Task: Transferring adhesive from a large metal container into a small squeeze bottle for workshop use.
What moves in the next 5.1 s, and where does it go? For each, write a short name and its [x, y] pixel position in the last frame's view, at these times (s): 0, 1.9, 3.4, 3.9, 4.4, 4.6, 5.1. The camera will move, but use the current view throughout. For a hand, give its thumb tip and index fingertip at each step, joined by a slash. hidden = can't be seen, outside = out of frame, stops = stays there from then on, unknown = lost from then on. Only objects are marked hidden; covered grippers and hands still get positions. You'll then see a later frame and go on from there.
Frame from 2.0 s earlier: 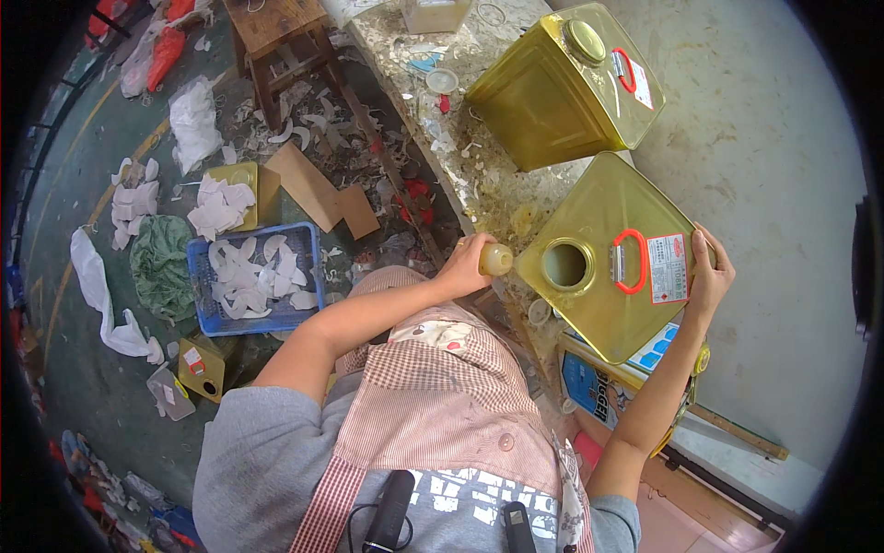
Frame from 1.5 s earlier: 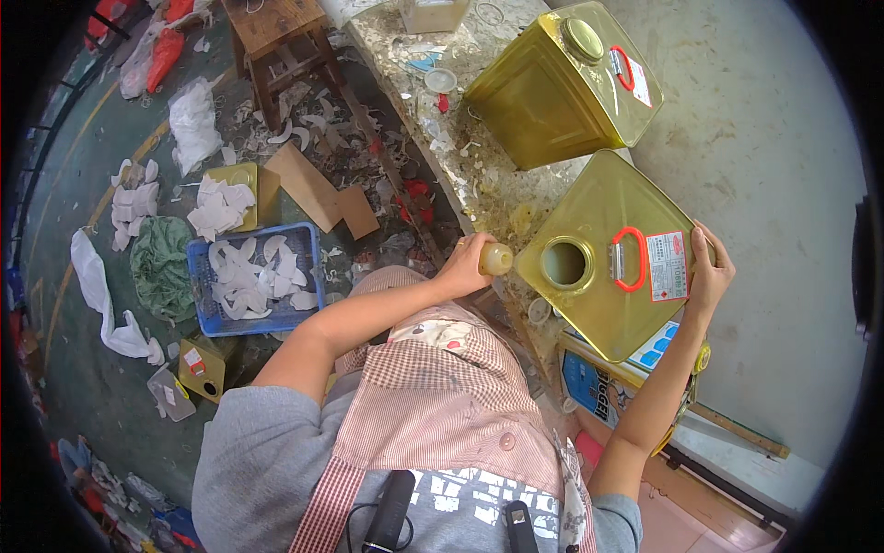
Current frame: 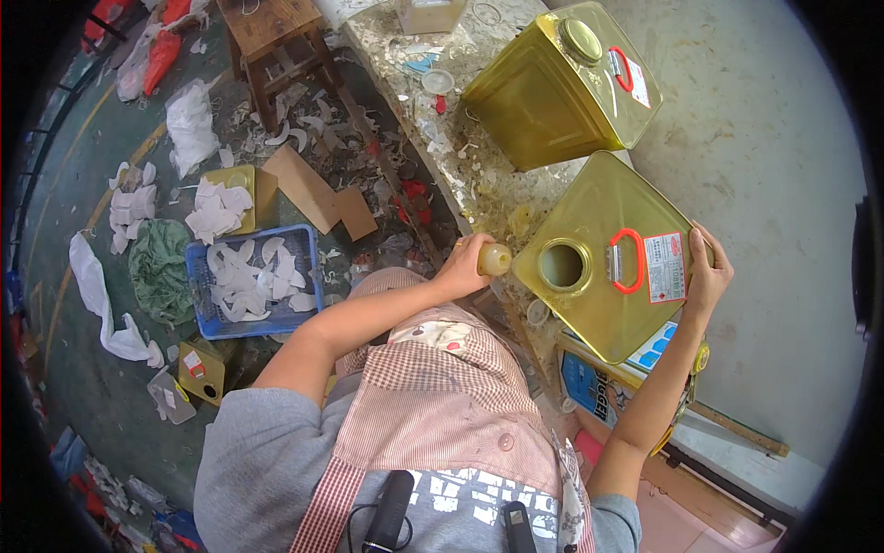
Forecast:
translucent squeeze bottle: [492, 260] [490, 263] [506, 260] [511, 254] [517, 257] stops
large gold adhesive can with red handle: [605, 259] hidden [619, 258] [623, 251] [631, 253] [632, 258] [629, 261]
left hand: [492, 277]/[491, 241] [490, 279]/[490, 245] [503, 277]/[505, 241] [512, 272]/[512, 236] [513, 274]/[517, 238] stops

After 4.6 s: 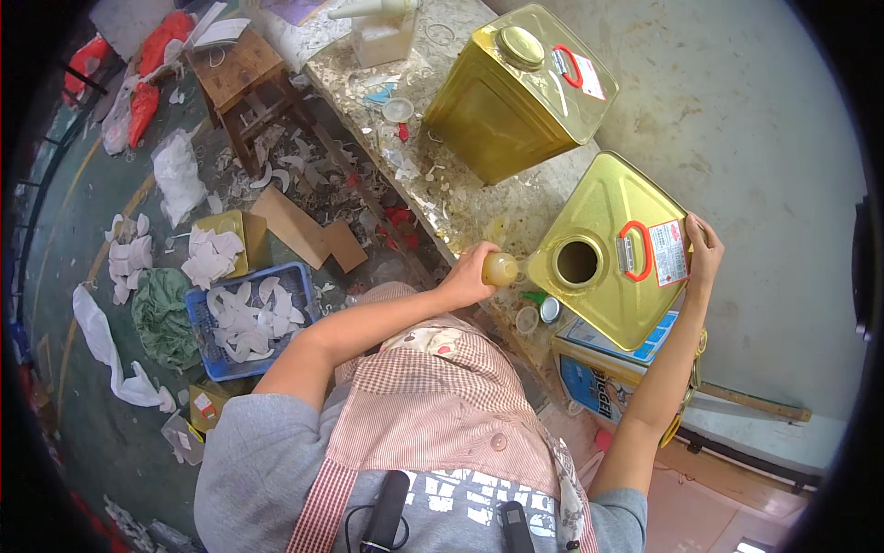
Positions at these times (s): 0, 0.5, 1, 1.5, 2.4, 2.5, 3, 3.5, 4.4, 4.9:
translucent squeeze bottle: [499, 270] [499, 267] [508, 266] [515, 263] [523, 256] [522, 256] [521, 255] [521, 254] [526, 250] [528, 245]
large gold adhesive can with red handle: [612, 253] [613, 257] [622, 257] [624, 255] [626, 253] [627, 252] [628, 251] [627, 251] [629, 248] [630, 244]
left hand: [497, 286]/[496, 251] [500, 284]/[497, 250] [510, 285]/[506, 249] [515, 283]/[513, 247] [522, 275]/[522, 239] [523, 274]/[523, 239] [521, 273]/[519, 237] [521, 272]/[518, 236] [523, 269]/[524, 233] [525, 264]/[525, 228]

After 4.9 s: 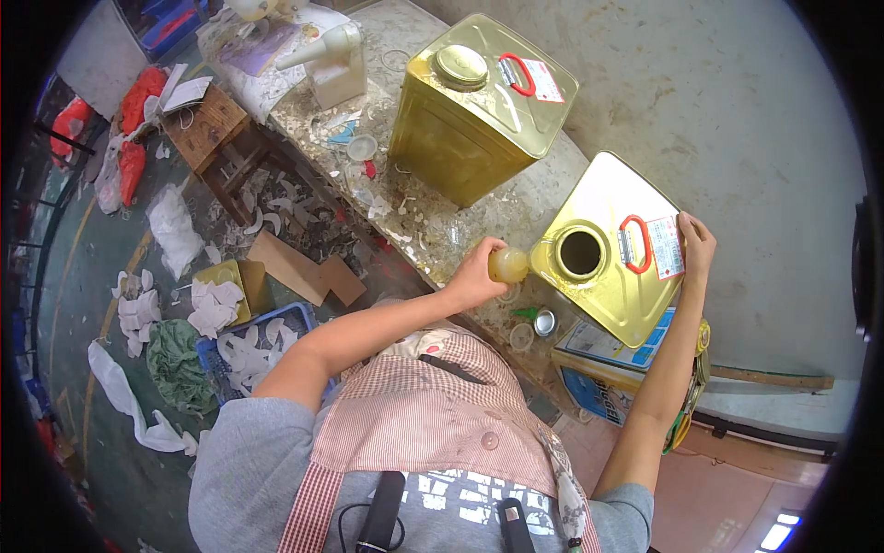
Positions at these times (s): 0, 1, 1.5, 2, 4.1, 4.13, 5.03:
translucent squeeze bottle: [507, 265] [677, 161] [569, 200] [467, 261] [451, 260] [455, 260] [447, 263]
green nozzle cap: [525, 314] [525, 314] [525, 314] [525, 314] [680, 280] [674, 281] [622, 256]
left hand: [506, 285]/[502, 249] [674, 193]/[678, 136] [565, 230]/[570, 175] [469, 287]/[462, 240] [441, 285]/[432, 234] [448, 286]/[440, 235] [451, 288]/[443, 241]
right hand: [683, 215]/[682, 213] [668, 214]/[660, 226] [736, 188]/[739, 189] [531, 348]/[531, 340] [676, 280]/[680, 278] [669, 282]/[674, 279] [615, 268]/[622, 264]

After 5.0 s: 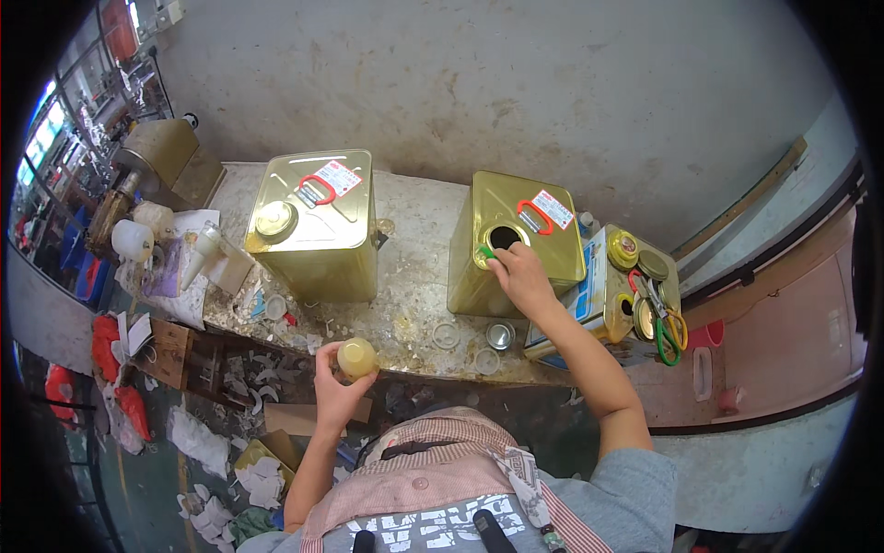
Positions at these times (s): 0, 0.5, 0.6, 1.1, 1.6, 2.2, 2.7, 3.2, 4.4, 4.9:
translucent squeeze bottle: [358, 359] [355, 356] [359, 357] [351, 362] [355, 378] [356, 378] [379, 388] [374, 393] [381, 379] [382, 360]
green nozzle cap: [488, 253] [513, 255] [521, 261] [527, 255] [508, 330] [491, 363] [387, 350] [387, 361] [385, 360] [394, 325]
left hand: [372, 374]/[345, 347] [371, 372]/[343, 344] [372, 374]/[344, 346] [370, 376]/[341, 349] [372, 391]/[341, 364] [374, 399]/[339, 362] [392, 416]/[362, 370] [387, 422]/[359, 378] [396, 395]/[368, 361] [393, 384]/[376, 334]
right hand: [491, 266]/[496, 257] [523, 255]/[529, 255] [527, 256]/[533, 258] [535, 266]/[543, 256] [513, 339]/[515, 338] [492, 359]/[482, 357] [398, 346]/[391, 343] [399, 352]/[395, 359] [388, 366]/[387, 351] [392, 343]/[382, 326]

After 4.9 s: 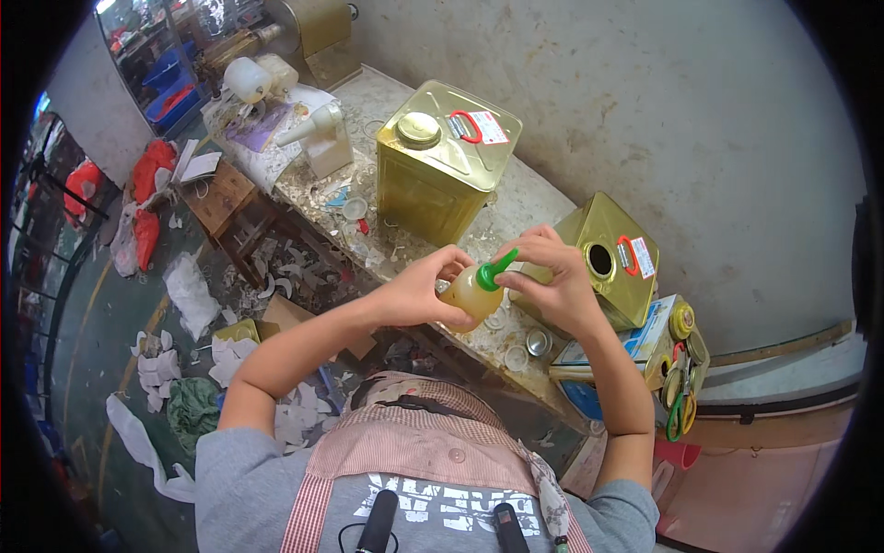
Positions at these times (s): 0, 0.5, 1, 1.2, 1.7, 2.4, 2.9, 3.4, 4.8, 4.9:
translucent squeeze bottle: [470, 297] [468, 276] [471, 277] [472, 267] [469, 281] [421, 291] [375, 299] [353, 322] outside outside
green nozzle cap: [490, 274] [487, 243] [486, 236] [490, 233] [487, 248] [420, 260] [366, 269] [338, 299] outside outside
round gold can lid: [698, 347] [698, 347] [698, 347] [698, 347] [698, 347] [698, 347] [685, 276] [593, 261] hidden hidden
left hand: [470, 322]/[474, 272] [473, 298]/[472, 251] [470, 294]/[477, 250] [474, 286]/[472, 241] [468, 299]/[475, 257] [423, 302]/[415, 266] [384, 306]/[368, 277] [362, 330]/[337, 308] outside outside
right hand: [500, 283]/[501, 263] [485, 251]/[501, 238] [480, 248]/[479, 229] [481, 244]/[497, 217] [477, 263]/[485, 249] [693, 334]/[703, 319] [678, 302]/[693, 267] [600, 291]/[599, 246] [423, 341]/[370, 317] [414, 360]/[362, 336]

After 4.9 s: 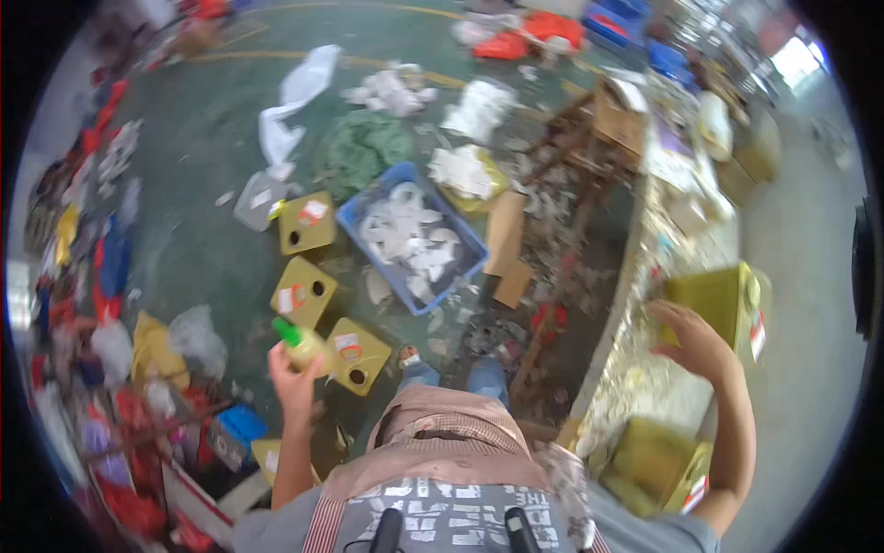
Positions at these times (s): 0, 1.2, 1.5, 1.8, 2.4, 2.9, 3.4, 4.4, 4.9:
translucent squeeze bottle: [309, 353] [392, 238] [422, 183] [457, 115] [464, 81] [385, 83] [356, 78] [345, 129] [358, 135]
green nozzle cap: [287, 332] [364, 211] [396, 158] [437, 95] [442, 68] [363, 79] [340, 84] [336, 138] [349, 143]
white plastic glue pot with spout: [698, 207] [698, 207] [689, 200] [689, 212] [657, 42] [511, 20] [423, 42] [380, 77] [380, 77]
green woven sack: [362, 152] [362, 152] [362, 152] [362, 152] [362, 152] [362, 152] [362, 152] [362, 152] [332, 142]
left hand: [319, 359]/[292, 340] [395, 235]/[369, 225] [429, 179]/[398, 173] [464, 114]/[439, 107] [469, 78]/[447, 78] [391, 79]/[369, 88] [358, 72]/[345, 86] [346, 125]/[342, 137] [358, 129]/[357, 142]
right hand: [655, 355]/[654, 307] [728, 205]/[730, 196] [717, 205]/[715, 205] [719, 223]/[716, 222] [694, 61]/[695, 61] [529, 19]/[531, 18] [444, 32]/[445, 39] [360, 124]/[350, 123] [336, 112]/[337, 121]

